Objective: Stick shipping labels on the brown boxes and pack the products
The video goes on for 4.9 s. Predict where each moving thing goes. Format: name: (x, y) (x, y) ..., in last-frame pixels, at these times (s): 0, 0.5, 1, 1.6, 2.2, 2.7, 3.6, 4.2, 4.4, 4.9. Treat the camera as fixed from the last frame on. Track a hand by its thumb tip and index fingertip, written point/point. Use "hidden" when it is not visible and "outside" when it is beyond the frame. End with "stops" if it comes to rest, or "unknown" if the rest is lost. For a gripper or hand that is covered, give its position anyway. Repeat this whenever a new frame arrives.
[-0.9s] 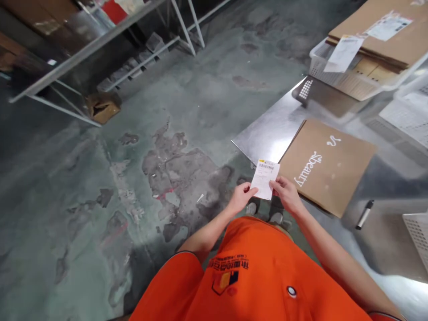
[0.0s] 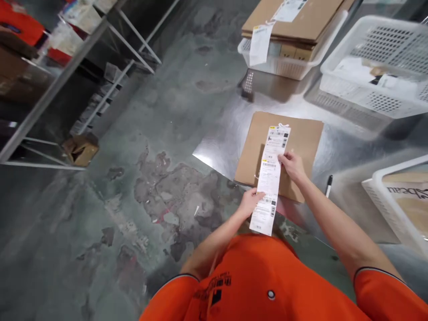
strip of white shipping labels: (270, 179) (274, 178) (276, 172) (283, 173) (283, 171) (283, 186) (283, 167) (282, 166) stops
black and white marker pen: (328, 187) (328, 187) (328, 187) (328, 187) (327, 195) (296, 172) (297, 168) (297, 168) stops
left hand: (267, 194)/(266, 193) (271, 211)/(272, 215) (276, 225)/(272, 215) (272, 213)/(271, 222) (282, 169)/(285, 156) (286, 171)/(286, 150) (276, 168)/(280, 152) unknown
right hand: (276, 156)/(280, 160) (278, 155)/(279, 158) (286, 152)/(287, 156) (296, 152)/(295, 155) (325, 186)/(330, 178) (294, 165)/(297, 162) (284, 158)/(284, 159) (284, 158)/(285, 161) (284, 159)/(285, 161) (289, 158)/(289, 160)

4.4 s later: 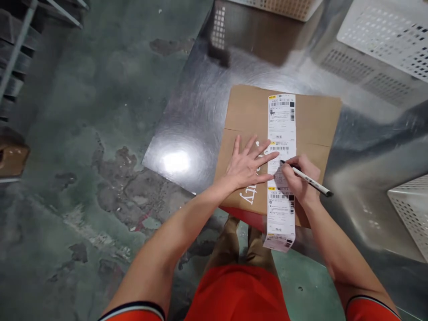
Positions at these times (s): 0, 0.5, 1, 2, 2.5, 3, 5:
strip of white shipping labels: (281, 172) (281, 170) (281, 169) (282, 171) (277, 178) (276, 178) (231, 263)
black and white marker pen: (307, 178) (312, 179) (312, 178) (339, 172) (354, 163) stops
left hand: (272, 176)/(278, 153) (272, 176)/(278, 152) (272, 176)/(278, 153) (273, 176)/(278, 153) (270, 173)/(277, 155) (275, 166)/(276, 159) (206, 292)/(242, 241)
right hand: (285, 163)/(285, 166) (293, 162)/(292, 164) (290, 162)/(289, 164) (321, 153)/(327, 154) (305, 124)/(312, 108) (282, 136)/(290, 133) (265, 242)/(269, 237)

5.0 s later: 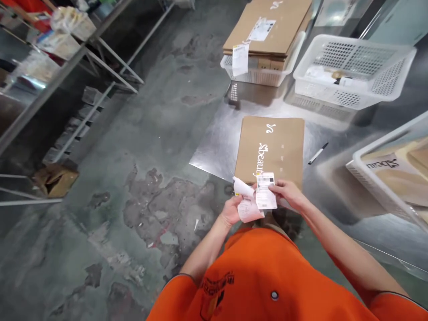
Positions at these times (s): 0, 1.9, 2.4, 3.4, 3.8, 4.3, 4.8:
strip of white shipping labels: (253, 198) hidden (246, 188) (266, 193) (257, 208) (245, 189) (263, 196)
flat brown Sbeauty box: (271, 159) outside hidden hidden hidden outside hidden
right hand: (269, 185)/(272, 190) outside (251, 177)/(250, 168) (269, 157)/(271, 149) (258, 159)/(261, 148) (301, 168)/(307, 157) unknown

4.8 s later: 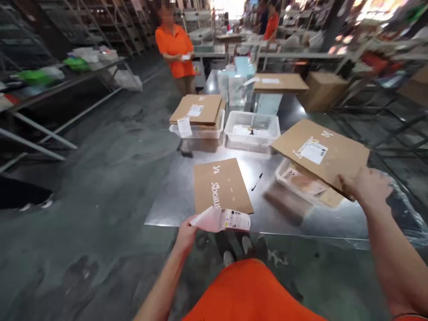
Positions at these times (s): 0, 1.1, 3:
strip of white shipping labels: (221, 219) (212, 236) (212, 223)
flat brown Sbeauty box: (221, 186) (221, 186) (335, 146)
left hand: (205, 220)/(206, 215) (212, 224)/(210, 226) (215, 222)/(214, 220)

